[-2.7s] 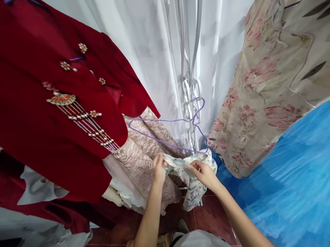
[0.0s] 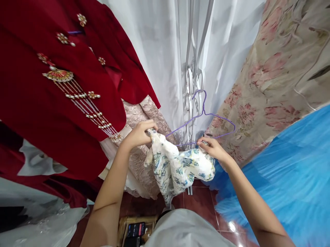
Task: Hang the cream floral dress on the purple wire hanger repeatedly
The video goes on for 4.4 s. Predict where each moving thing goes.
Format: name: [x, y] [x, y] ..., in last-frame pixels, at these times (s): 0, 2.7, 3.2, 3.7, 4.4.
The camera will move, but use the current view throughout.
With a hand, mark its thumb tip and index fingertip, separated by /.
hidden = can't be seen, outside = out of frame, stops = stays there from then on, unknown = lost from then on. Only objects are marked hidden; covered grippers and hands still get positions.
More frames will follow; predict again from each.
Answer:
cream dress with blue flowers: [178, 168] [204, 180] [194, 176] [197, 162] [194, 146]
purple wire hanger: [203, 123] hidden hidden [192, 117] [192, 117]
right hand: [197, 143]/[198, 147] [207, 157]/[201, 158] [225, 206]/[216, 207] [203, 164]/[202, 163] [192, 151]/[193, 154]

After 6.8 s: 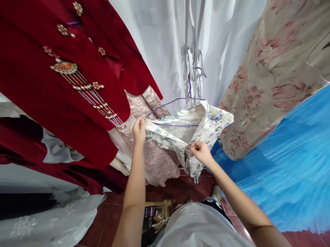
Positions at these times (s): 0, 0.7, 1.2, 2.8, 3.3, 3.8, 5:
cream dress with blue flowers: [193, 136] [203, 181] [184, 153] [188, 156] [192, 146] [192, 138] [192, 136]
purple wire hanger: [183, 106] [183, 106] [183, 106] hidden hidden [198, 102] [198, 102]
left hand: [143, 119]/[146, 121] [200, 177]/[200, 177] [161, 137]/[162, 137] unknown
right hand: [190, 148]/[192, 152] [205, 160]/[212, 165] [197, 118]/[198, 116] [198, 183]/[187, 153] [204, 187]/[201, 161] [203, 160]/[200, 158] [193, 106]/[193, 114]

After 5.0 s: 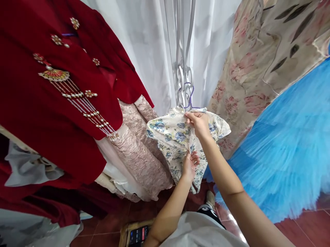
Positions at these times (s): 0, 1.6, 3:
cream dress with blue flowers: [186, 141] [183, 166] [206, 139]
left hand: [190, 149]/[196, 154] [166, 151]/[168, 153] [188, 133]/[187, 139]
right hand: [186, 113]/[186, 120] [176, 149]/[176, 152] [212, 102]/[209, 103]

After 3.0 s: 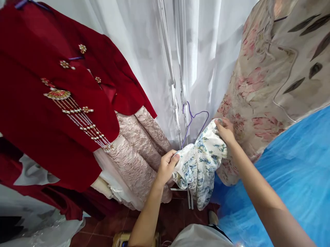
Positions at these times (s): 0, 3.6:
cream dress with blue flowers: [201, 163] [181, 164]
left hand: [179, 155]/[178, 162] [162, 192]/[164, 190]
right hand: [213, 120]/[211, 120] [191, 177]/[193, 178]

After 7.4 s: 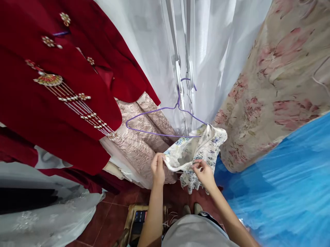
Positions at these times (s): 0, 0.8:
cream dress with blue flowers: [197, 154] [210, 199]
left hand: [161, 156]/[165, 161] [190, 192]/[187, 192]
right hand: [192, 166]/[193, 163] [236, 183]/[233, 176]

